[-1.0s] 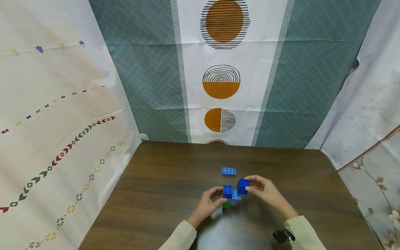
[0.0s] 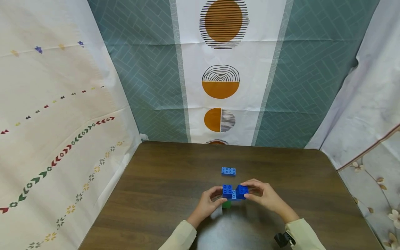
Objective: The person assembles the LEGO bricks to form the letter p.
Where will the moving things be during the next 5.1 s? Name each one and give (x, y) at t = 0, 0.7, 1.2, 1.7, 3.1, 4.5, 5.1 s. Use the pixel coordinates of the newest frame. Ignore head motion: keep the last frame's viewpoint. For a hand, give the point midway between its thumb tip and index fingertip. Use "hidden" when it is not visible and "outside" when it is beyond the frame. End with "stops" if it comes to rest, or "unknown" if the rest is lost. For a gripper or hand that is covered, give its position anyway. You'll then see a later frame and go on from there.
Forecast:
right hand: (241, 191) (239, 191) (237, 190) (226, 189) (231, 178) (232, 171) (232, 173)

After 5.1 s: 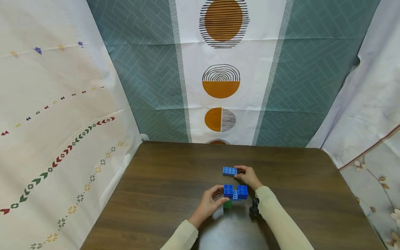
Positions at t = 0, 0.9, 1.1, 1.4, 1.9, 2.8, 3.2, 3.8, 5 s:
light blue flat LEGO brick: (230, 171) (232, 169) (233, 169) (234, 170) (234, 175) (233, 186) stops
right hand: (233, 172) (235, 171) (237, 171) (238, 171) (238, 176) (238, 187) (237, 188) (235, 188) (233, 188)

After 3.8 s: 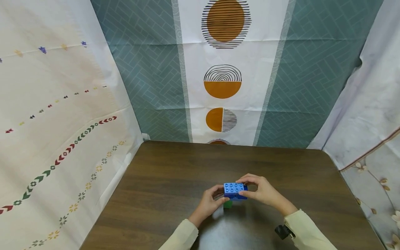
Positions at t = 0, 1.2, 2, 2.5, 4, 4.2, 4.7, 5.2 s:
light blue flat LEGO brick: (234, 188) (234, 187) (233, 187) (233, 188) (233, 187) (233, 188) (233, 187) (232, 180)
right hand: (236, 188) (233, 188) (230, 188) (231, 188) (237, 188) (240, 189) (244, 192) (243, 187)

